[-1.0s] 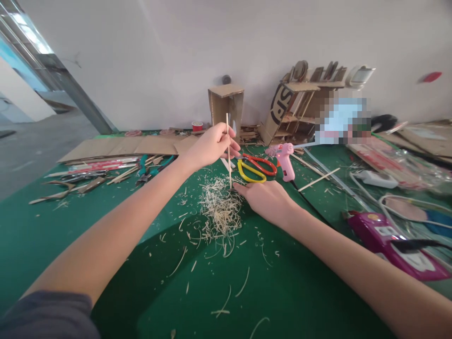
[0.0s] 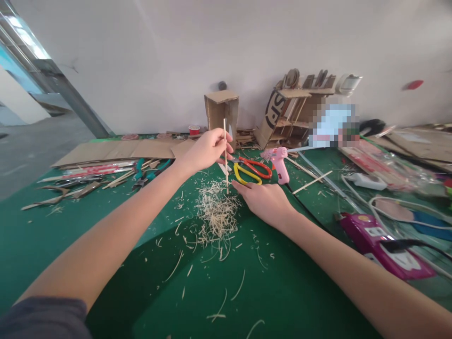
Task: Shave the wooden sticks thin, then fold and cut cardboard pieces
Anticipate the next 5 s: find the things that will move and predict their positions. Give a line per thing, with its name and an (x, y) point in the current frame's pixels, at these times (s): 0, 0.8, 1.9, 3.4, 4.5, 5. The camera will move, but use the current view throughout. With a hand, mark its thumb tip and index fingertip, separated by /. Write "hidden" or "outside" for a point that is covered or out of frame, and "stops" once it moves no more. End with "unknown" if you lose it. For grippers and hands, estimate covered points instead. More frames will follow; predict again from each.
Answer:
left hand: (226, 142)/(231, 143) (234, 148)/(235, 151) (234, 148)/(231, 152) stops

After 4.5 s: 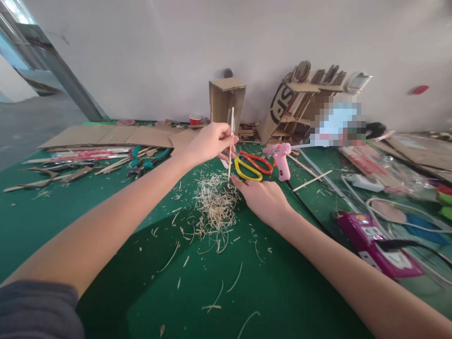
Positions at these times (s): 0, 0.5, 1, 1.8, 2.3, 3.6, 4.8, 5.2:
right hand: (252, 190)/(236, 177) (253, 192)/(235, 178) (248, 187)/(233, 179) (250, 185)/(235, 175) (253, 187)/(234, 176) (253, 185)/(236, 176) (247, 188)/(238, 181) (245, 182)/(243, 182)

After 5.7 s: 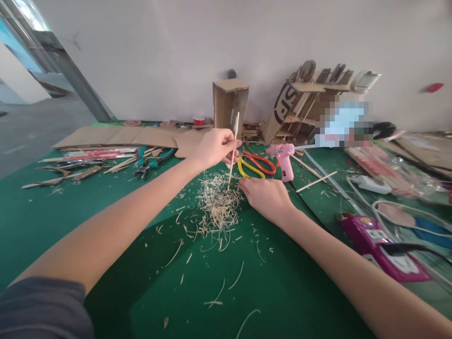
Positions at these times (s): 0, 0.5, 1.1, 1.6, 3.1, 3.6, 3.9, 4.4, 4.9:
small craft knife: (241, 186) (237, 192) (242, 190) (240, 193) (237, 164) (237, 162) (237, 163) (236, 164) (240, 167)
left hand: (242, 143)/(236, 148) (240, 140)/(231, 144) (244, 138)/(240, 140) (241, 123)/(241, 125) (244, 121)/(242, 121) (243, 121)/(243, 121) (245, 122)/(245, 121) (243, 132)/(242, 130) (248, 137)/(248, 137)
right hand: (241, 185)/(244, 188) (243, 193)/(244, 193) (245, 191)/(246, 193) (245, 191)/(248, 194) (242, 166)/(247, 172) (244, 167)/(250, 172) (244, 170)/(249, 174) (241, 167)/(248, 172) (244, 170)/(249, 174)

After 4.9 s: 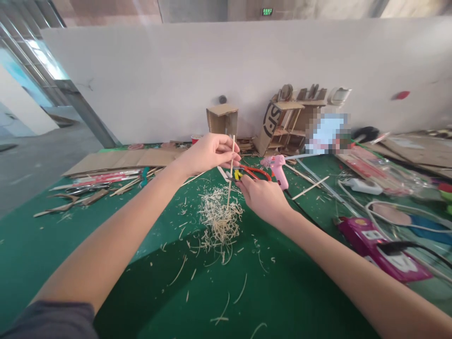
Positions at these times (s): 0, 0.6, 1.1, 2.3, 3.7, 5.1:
small craft knife: (235, 181) (234, 202) (234, 188) (231, 202) (232, 190) (232, 183)
right hand: (239, 183)/(245, 186) (235, 197)/(242, 200) (238, 189)/(245, 193) (232, 201)/(239, 204) (235, 191)/(243, 194) (235, 187)/(243, 190)

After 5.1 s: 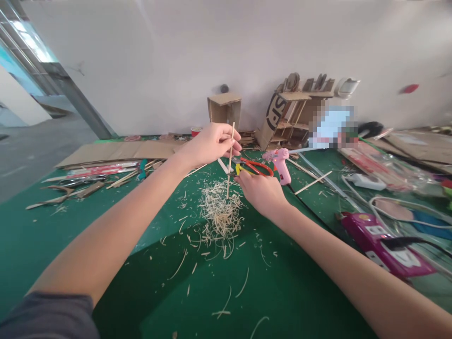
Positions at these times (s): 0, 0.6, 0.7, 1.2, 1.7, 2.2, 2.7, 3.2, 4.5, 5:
small craft knife: (234, 176) (235, 174) (233, 191) (233, 194) (232, 195) (232, 184) (232, 194) (234, 196) (236, 174) (235, 188)
right hand: (237, 180)/(245, 183) (236, 178)/(244, 181) (233, 188)/(242, 190) (233, 191)/(241, 194) (233, 191)/(241, 194) (234, 186)/(243, 189) (234, 194)/(242, 197) (235, 192)/(243, 196) (237, 179)/(245, 182) (236, 183)/(244, 186)

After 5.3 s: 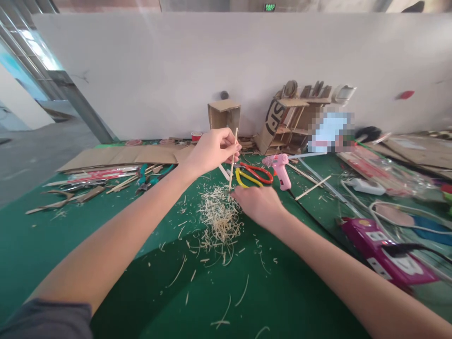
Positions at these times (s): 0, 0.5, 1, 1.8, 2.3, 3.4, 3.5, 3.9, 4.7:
small craft knife: (234, 193) (235, 177) (233, 195) (233, 194) (235, 176) (235, 176) (234, 186) (234, 176) (234, 178)
right hand: (236, 189)/(243, 192) (235, 186)/(243, 188) (234, 191)/(243, 194) (235, 193)/(243, 196) (239, 185)/(247, 187) (239, 184)/(246, 186) (238, 189)/(245, 191) (239, 180)/(248, 182) (239, 180)/(247, 183)

